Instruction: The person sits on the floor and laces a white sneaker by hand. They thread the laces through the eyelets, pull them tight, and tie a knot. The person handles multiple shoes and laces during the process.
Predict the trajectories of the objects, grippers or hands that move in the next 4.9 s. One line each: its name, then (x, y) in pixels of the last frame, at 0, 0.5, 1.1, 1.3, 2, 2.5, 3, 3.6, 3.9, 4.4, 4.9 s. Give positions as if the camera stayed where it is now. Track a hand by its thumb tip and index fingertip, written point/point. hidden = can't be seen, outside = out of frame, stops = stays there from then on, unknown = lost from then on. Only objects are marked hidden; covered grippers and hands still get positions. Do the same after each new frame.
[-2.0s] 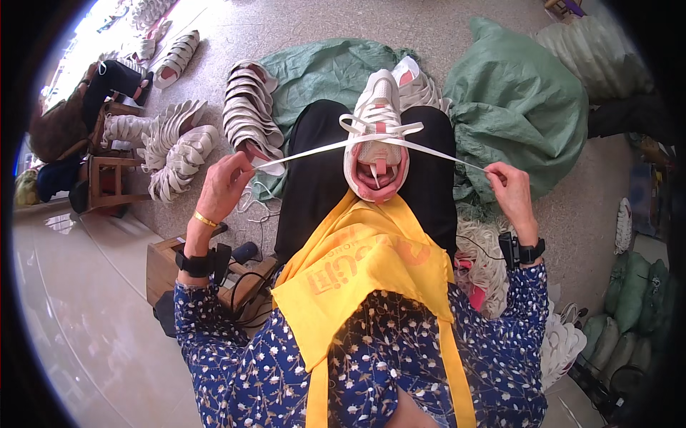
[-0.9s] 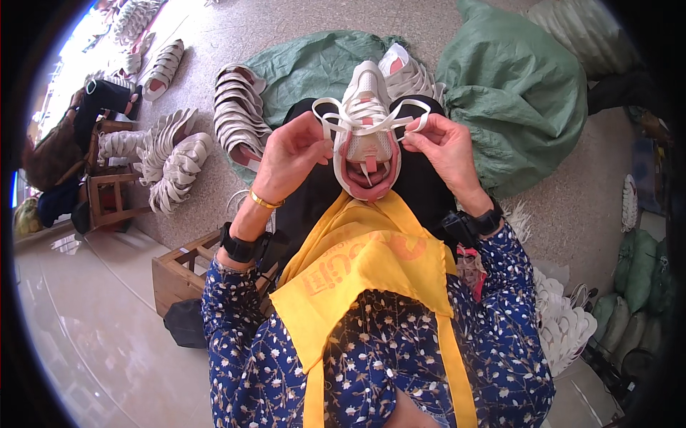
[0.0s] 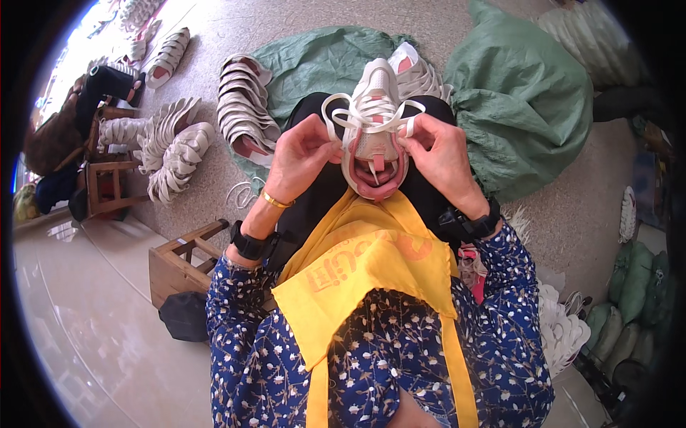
laced white and pink sneaker upper: (376, 133) (377, 134) (377, 133) (377, 132) (377, 132) (380, 129) (380, 129) (381, 120) (379, 106) (380, 126) (379, 127)
left hand: (337, 142)/(330, 143) (346, 133)/(338, 134) (345, 133)/(341, 134) (346, 134)/(342, 133) (348, 133)/(342, 128) (357, 146)/(348, 137) (352, 146)/(350, 131) (354, 140)/(349, 133) (353, 139)/(347, 134) (355, 134)/(350, 133) (357, 127)/(344, 133)
right hand: (402, 138)/(406, 136) (408, 135)/(411, 132) (410, 134)/(411, 131) (409, 135)/(411, 131) (413, 131)/(415, 130) (408, 141)/(417, 135) (413, 149)/(410, 144) (365, 175)/(374, 173) (374, 151)/(376, 145) (393, 165)/(395, 165) (414, 135)/(410, 137)

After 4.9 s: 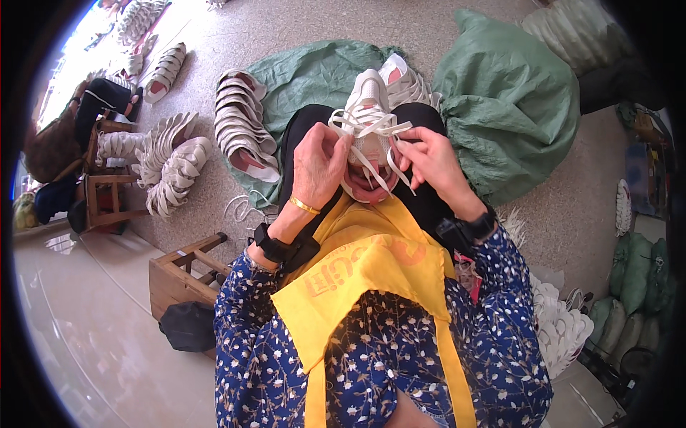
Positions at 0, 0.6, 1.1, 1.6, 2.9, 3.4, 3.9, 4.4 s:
laced white and pink sneaker upper: (369, 137) (370, 135) (368, 137) (368, 137) (354, 133) (352, 135) (286, 75) (292, 58)
white shoelace: (370, 128) (370, 129) (369, 136) (366, 137) (317, 122) (321, 126) (240, 53) (250, 30)
left hand: (347, 137)/(335, 143) (338, 135)/(331, 142) (329, 135)/(323, 141) (340, 164)/(329, 165) (344, 192)/(335, 169) (345, 191)/(340, 169) (280, 116)/(256, 90) (283, 79)/(268, 69)
right hand: (402, 143)/(398, 145) (398, 130)/(393, 121) (414, 145)/(421, 144) (395, 156)/(404, 148) (387, 162)/(399, 142) (387, 150)/(391, 140) (382, 155)/(379, 147) (421, 117)/(416, 112)

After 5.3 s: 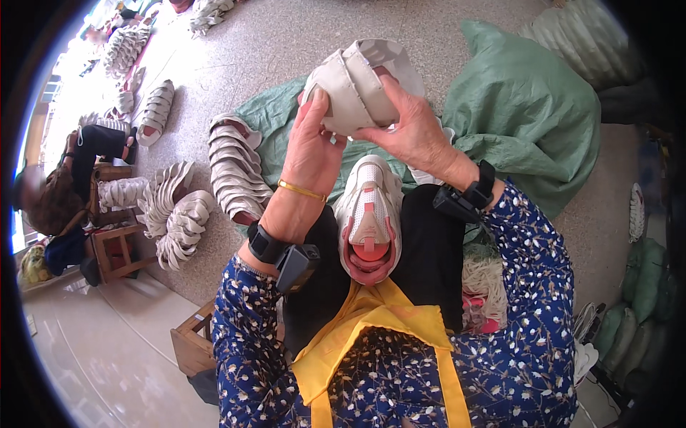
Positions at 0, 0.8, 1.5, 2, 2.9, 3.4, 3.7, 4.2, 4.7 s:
laced white and pink sneaker upper: (359, 88) (385, 87) (392, 105) stops
white and pink sneaker upper: (370, 219) (370, 219) (370, 219) (370, 219) (368, 226) (370, 208) (374, 206) (378, 206) (380, 211)
left hand: (317, 90)/(324, 83) (287, 157)/(290, 163) (292, 166)/(293, 172) (292, 165)/(293, 171) (337, 201)/(329, 196) (351, 194)/(337, 193) (358, 199)/(342, 194) (368, 227)/(349, 211) (366, 238)/(364, 222)
right hand: (358, 131)/(368, 91) (393, 111)/(389, 110) (397, 133)/(395, 132) (383, 139)/(385, 138) (393, 210)/(392, 193) (385, 237)/(392, 190) (394, 241)/(390, 190) (408, 237)/(408, 193) (413, 236)/(405, 216)

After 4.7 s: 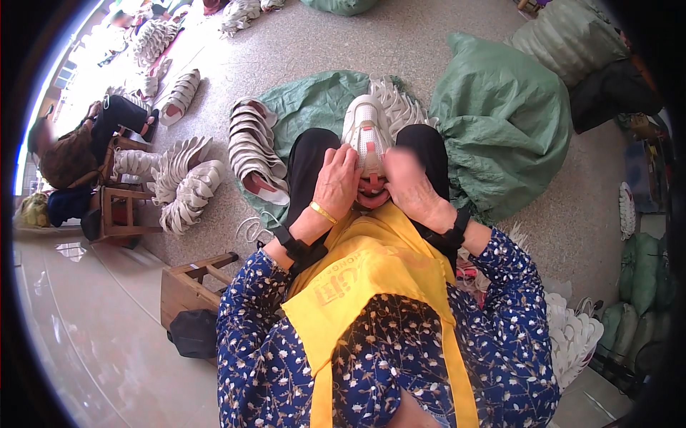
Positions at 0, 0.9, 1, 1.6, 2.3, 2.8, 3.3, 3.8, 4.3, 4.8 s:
white and pink sneaker upper: (369, 150) (373, 153) (374, 153) (377, 151) (379, 152) (378, 154) (374, 146) (371, 128) stops
white shoelace: hidden hidden hidden hidden hidden (510, 184) (451, 105) (406, 151) (420, 167) (436, 154)
left hand: (357, 171)/(356, 155) (360, 168)/(362, 150) (359, 168)/(362, 150) (361, 166)/(361, 150) (365, 166)/(365, 151) (363, 167)/(363, 157) (363, 155)/(358, 136) (404, 155)/(400, 147) (418, 165)/(416, 167) (381, 149)/(382, 163)
right hand: (395, 175)/(388, 155) (475, 249)/(477, 241) (472, 258)/(474, 251) (456, 240)/(458, 237) (466, 235)/(467, 235) (520, 187)/(517, 190) (455, 104)/(456, 109) (405, 157)/(408, 156) (426, 168)/(429, 169) (486, 155)/(487, 161)

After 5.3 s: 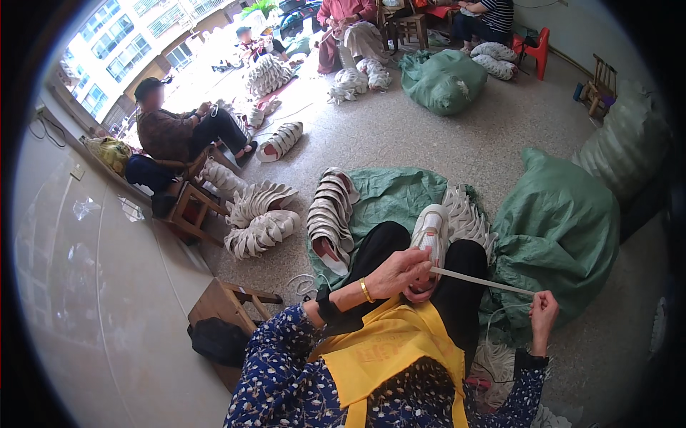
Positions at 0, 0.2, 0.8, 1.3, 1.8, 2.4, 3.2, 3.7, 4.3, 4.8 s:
white shoelace: (482, 281) (481, 284) (442, 287) (443, 275) (429, 274) (426, 277) (432, 267) (436, 244) stops
left hand: (429, 265)/(424, 271) (431, 271)/(427, 276) (440, 292)/(434, 288) (429, 273)/(423, 269) (410, 260)/(407, 252) (407, 264)/(407, 254) (408, 267)/(405, 263) (425, 243)/(415, 237) stops
right hand: (536, 293)/(535, 299) (532, 292)/(533, 292) (447, 290)/(446, 282) (447, 279)/(450, 278) (435, 275)/(437, 272) (432, 278)/(434, 273) (437, 268)/(439, 266) (439, 245)/(443, 246) stops

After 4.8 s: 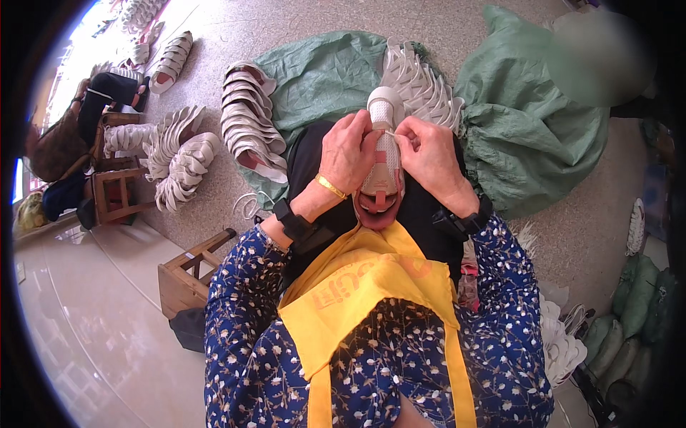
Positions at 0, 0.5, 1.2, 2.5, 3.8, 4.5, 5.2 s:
white shoelace: (390, 133) (384, 132) (379, 131) (377, 129) (358, 129) (369, 124) (377, 123)
left hand: (376, 131)/(367, 129) (373, 132)/(365, 129) (371, 134)/(364, 130) (365, 126)/(363, 122) (280, 143)/(282, 136) (202, 161)/(201, 161) (196, 158)/(195, 158)
right hand: (400, 135)/(402, 137) (392, 126)/(394, 124) (391, 129)/(394, 126) (387, 127)/(390, 120) (412, 139)/(412, 135) (486, 166)/(487, 165) (532, 190)/(529, 184)

